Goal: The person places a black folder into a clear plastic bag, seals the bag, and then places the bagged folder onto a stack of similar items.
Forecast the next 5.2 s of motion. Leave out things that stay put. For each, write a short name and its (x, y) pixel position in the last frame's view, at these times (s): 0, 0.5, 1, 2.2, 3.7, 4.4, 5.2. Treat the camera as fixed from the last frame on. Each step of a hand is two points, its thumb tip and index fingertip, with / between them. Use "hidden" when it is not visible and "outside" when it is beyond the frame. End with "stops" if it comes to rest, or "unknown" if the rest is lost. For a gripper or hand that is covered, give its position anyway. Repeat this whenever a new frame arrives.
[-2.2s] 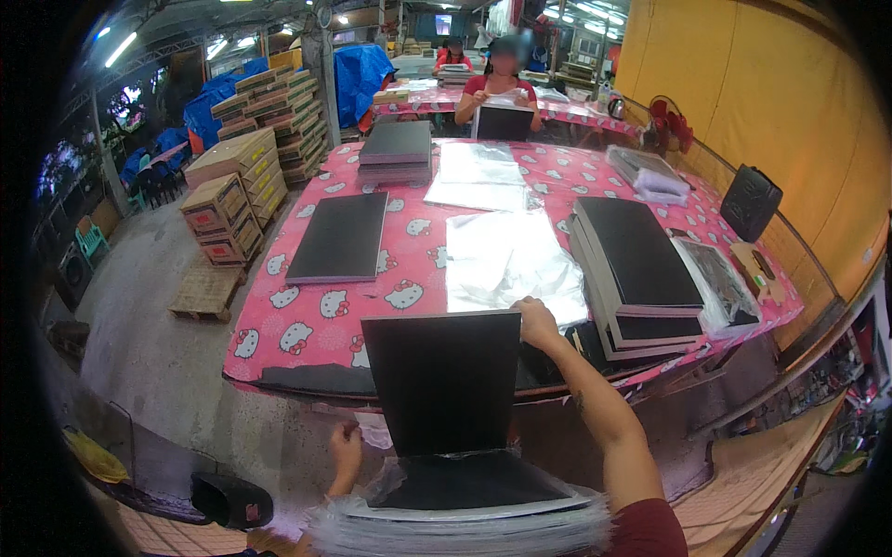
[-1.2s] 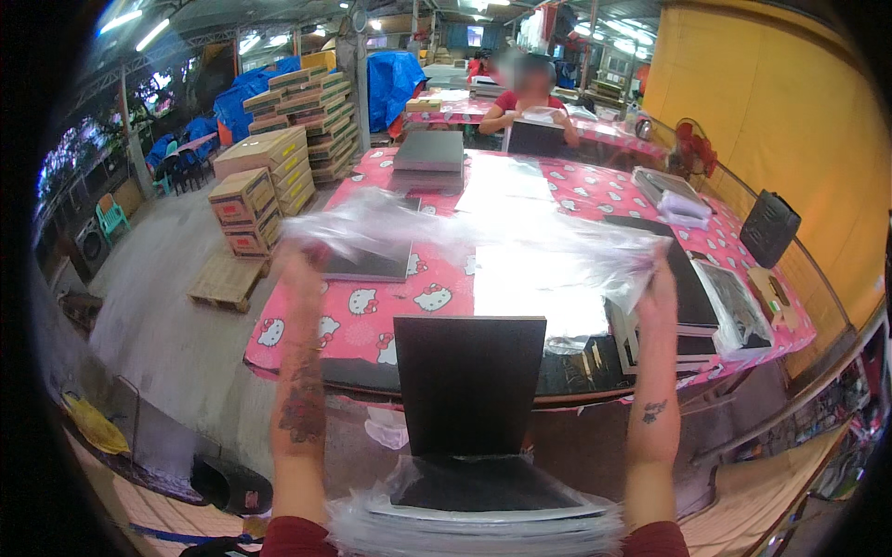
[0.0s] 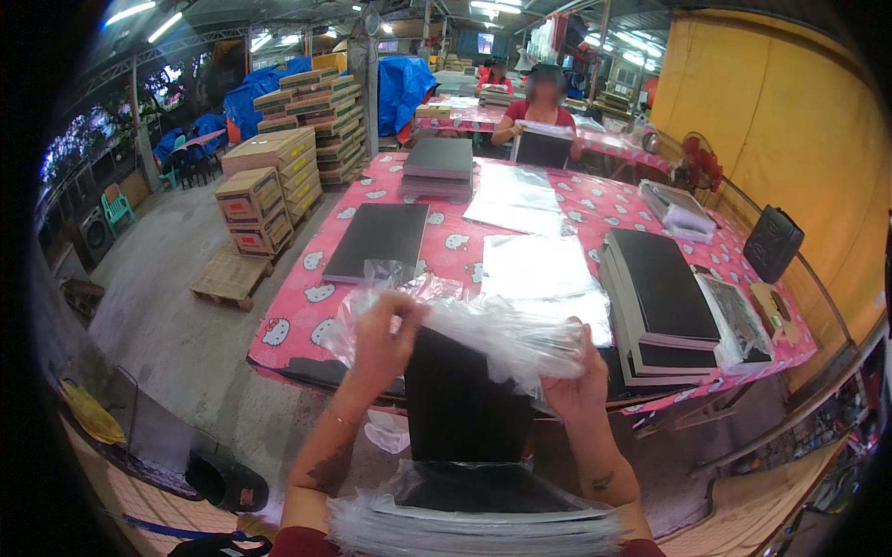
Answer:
black and white folder board: (468, 397) (468, 397) (468, 397) (472, 413) (473, 496) (468, 485) (468, 485)
clear plastic bag: (502, 338) (507, 368) (528, 385) (476, 372) (472, 496) (468, 485) (468, 485)
clear plastic bag: (379, 304) (379, 304) (379, 304) (379, 304) (379, 304) (425, 363) (485, 385)
left hand: (431, 316)/(418, 314) (469, 369)/(478, 356) (444, 396)/(449, 396) (398, 354)/(391, 326) (402, 447)/(400, 442) (439, 329)/(424, 333) (479, 387)/(484, 371)
right hand: (586, 328)/(557, 319) (503, 404)/(496, 382) (617, 367)/(590, 366) (552, 375)/(570, 337) (531, 454)/(534, 449) (465, 361)/(446, 357) (499, 422)/(496, 404)

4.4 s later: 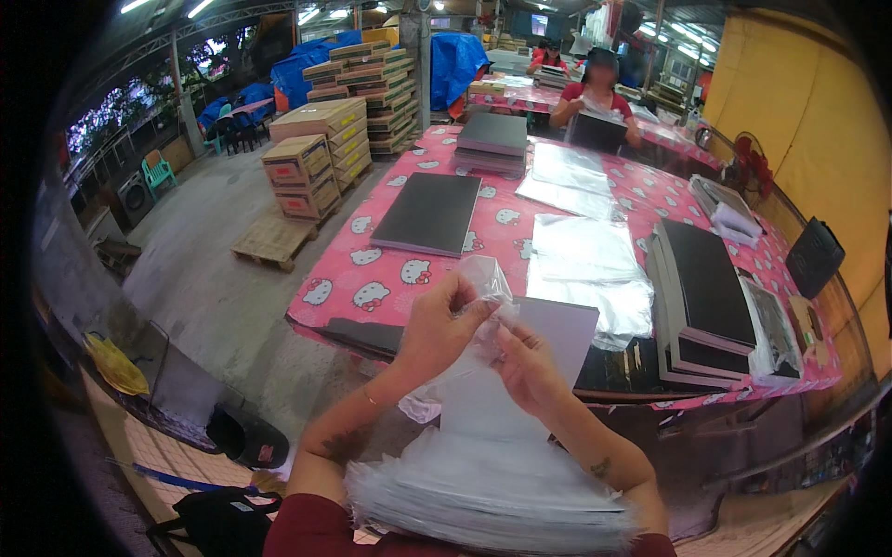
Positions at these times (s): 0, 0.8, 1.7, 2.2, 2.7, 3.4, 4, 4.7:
black and white folder board: (519, 373) (519, 373) (519, 373) (519, 373) (516, 385) (502, 465) stops
clear plastic bag: (467, 331) (525, 358) (549, 377) (516, 347) (530, 357) (503, 465) stops
clear plastic bag: hidden hidden hidden hidden hidden hidden (597, 291) (632, 254)
left hand: (484, 298)/(468, 301) (518, 361)/(525, 345) (447, 373)/(467, 371) (439, 328)/(448, 309) (431, 349)/(438, 330) (429, 433)/(436, 430) (416, 412)/(418, 407) (344, 205)/(349, 200)
right hand: (507, 332)/(488, 327) (534, 397)/(534, 378) (657, 358)/(625, 369) (592, 359)/(594, 346) (604, 366)/(605, 353) (564, 433)/(567, 427) (625, 277)/(615, 290) (730, 253)/(713, 246)

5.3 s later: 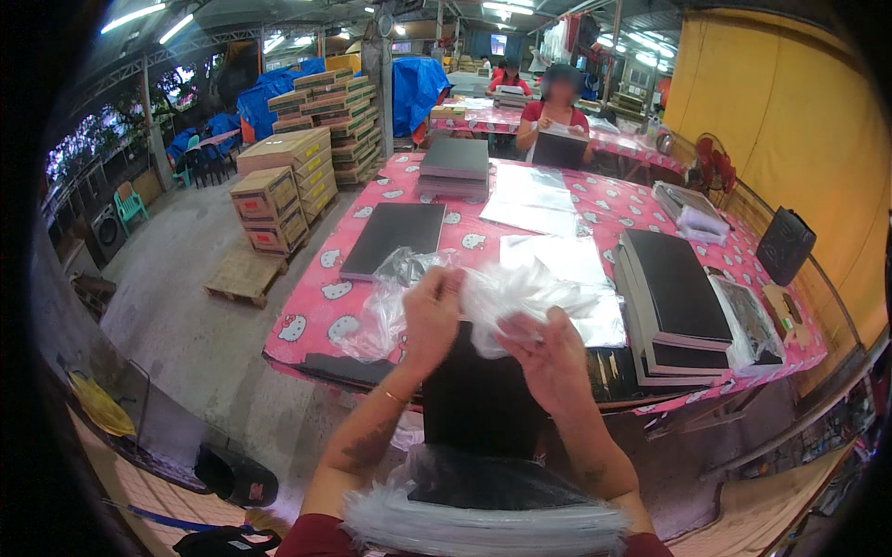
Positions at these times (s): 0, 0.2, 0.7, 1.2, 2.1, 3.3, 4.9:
black and white folder board: (484, 390) (484, 390) (484, 390) (484, 390) (495, 402) (493, 479) (487, 480)
clear plastic bag: (516, 299) (499, 332) (535, 319) (578, 392) (501, 362) (494, 479) (487, 480)
clear plastic bag: (390, 299) (390, 299) (390, 299) (390, 299) (390, 299) (390, 299) (505, 355)
left hand: (463, 282)/(460, 282) (455, 309)/(456, 298) (476, 327)/(480, 310) (482, 409)/(488, 402) (425, 350)/(425, 333) (415, 446)/(412, 444) (449, 341)/(440, 346)
right hand: (558, 319)/(545, 318) (578, 331)/(561, 310) (567, 326)/(584, 319) (657, 346)/(627, 330) (576, 358)/(583, 333) (539, 455)/(540, 449) (572, 349)/(559, 327)

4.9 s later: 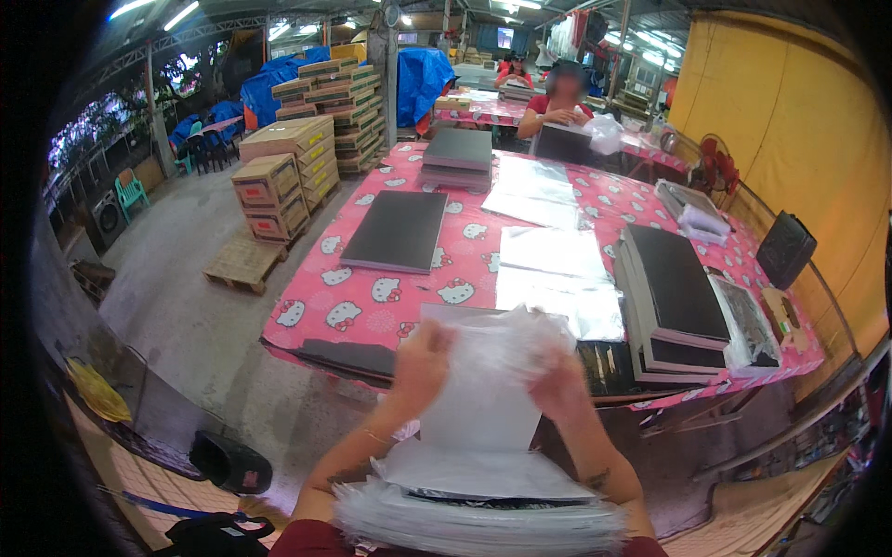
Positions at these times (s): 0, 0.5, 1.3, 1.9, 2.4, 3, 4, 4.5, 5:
black and white folder board: (484, 386) (484, 386) (484, 386) (483, 400) (478, 472) (480, 461) (481, 483) stops
clear plastic bag: (495, 345) (507, 326) (482, 369) (490, 378) (478, 472) (480, 459) (481, 483) stops
clear plastic bag: hidden hidden hidden hidden hidden hidden (556, 299) (563, 286) (610, 286)
left hand: (439, 330)/(430, 335) (435, 324)/(426, 317) (400, 349)/(409, 337) (405, 373)/(411, 368) (408, 439)/(414, 438) (425, 477)/(444, 480) (453, 449)/(463, 454) (471, 414)/(476, 406) (312, 228)/(313, 218)
right hand: (563, 340)/(550, 317) (587, 349)/(616, 348) (565, 389)/(565, 380) (570, 375)/(574, 362) (534, 451)/(530, 449) (577, 486)/(546, 478) (563, 322)/(565, 315) (576, 256)/(573, 265) (687, 278)/(668, 273)

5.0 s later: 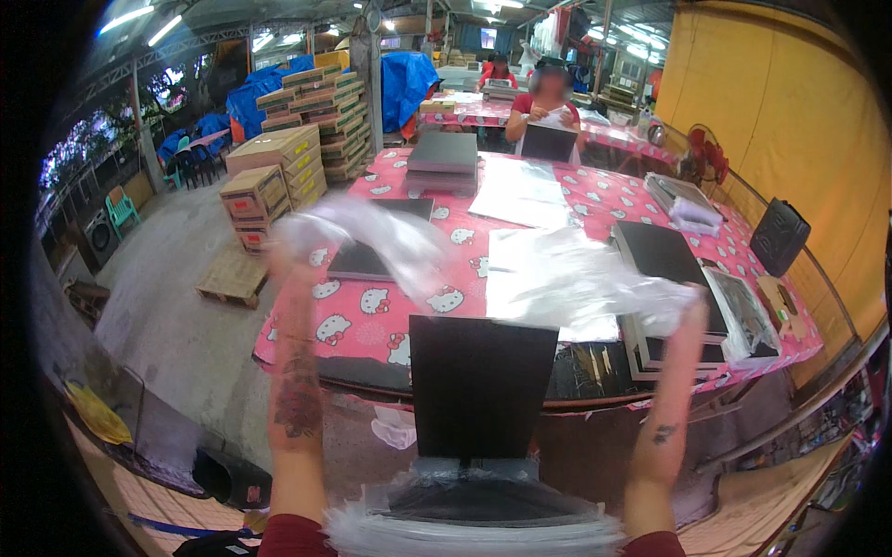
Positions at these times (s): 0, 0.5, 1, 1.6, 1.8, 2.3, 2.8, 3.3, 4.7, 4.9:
black and white folder board: (479, 387) (479, 387) (479, 387) (479, 387) (479, 387) (479, 387) (479, 387) (479, 387) (472, 409) (474, 435)
clear plastic bag: (592, 285) (548, 311) (583, 297) (524, 367) (526, 356) (537, 356) (518, 330) (521, 381) (475, 388) (475, 432)
clear plastic bag: hidden hidden (330, 220) (368, 322) stops
clear plastic bag: (369, 237) (437, 280) stops
left hand: (281, 245)/(281, 235) (484, 323)/(482, 314) (250, 220)/(254, 212) (501, 353)/(496, 357) (501, 341)/(491, 344) (485, 330)/(485, 326) (455, 271)/(469, 250) (431, 391)/(433, 381) (388, 384)/(391, 367) (374, 411)/(385, 404)
right hand: (672, 273)/(652, 269) (521, 289)/(500, 289) (673, 289)/(644, 281) (522, 361)/(519, 345) (533, 361)/(539, 356) (559, 348)/(556, 323) (565, 276)/(585, 272) (612, 354)/(588, 337) (555, 380)/(558, 361) (562, 427)/(550, 419)

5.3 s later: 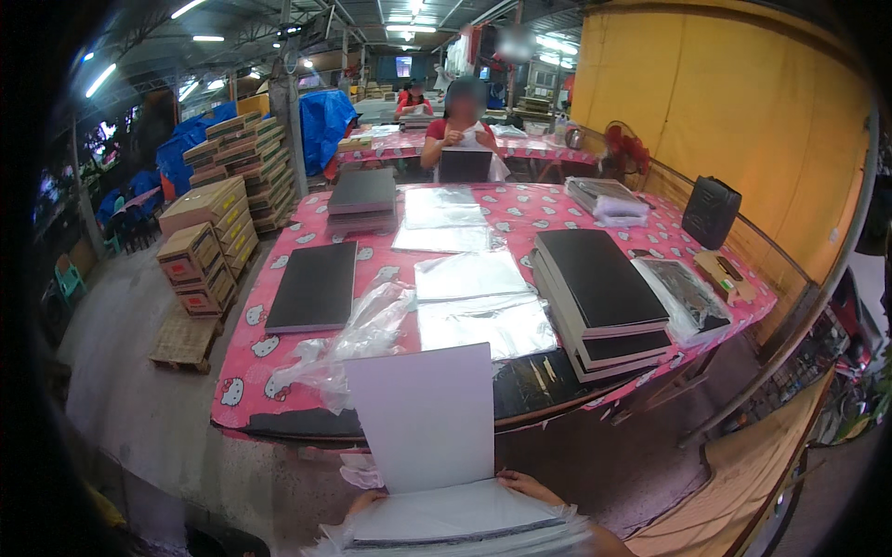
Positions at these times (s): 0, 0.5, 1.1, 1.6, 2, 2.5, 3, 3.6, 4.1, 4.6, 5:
clear plastic bag: (318, 369) (318, 369) (311, 332) (368, 372) (413, 351) (429, 325) (385, 370) (403, 375) (399, 340) (424, 443) (412, 445)
left hand: (366, 491)/(369, 490) (317, 413)/(312, 398) (331, 324)/(322, 325) (381, 334)/(379, 327) (394, 331)/(381, 338) (387, 335)/(374, 338) (428, 383)/(424, 380) (387, 378)/(388, 372) (387, 382)/(373, 375) (383, 436)/(390, 444) (354, 430)/(372, 429)
right hand: (501, 480)/(497, 475) (666, 264)/(673, 236) (380, 399)/(368, 369) (404, 381)/(396, 372) (524, 302)/(456, 316) (466, 331)/(487, 309) (447, 387)/(458, 386) (472, 375)/(469, 364) (466, 384)/(492, 371) (529, 445)/(520, 448) (519, 450)/(505, 447)

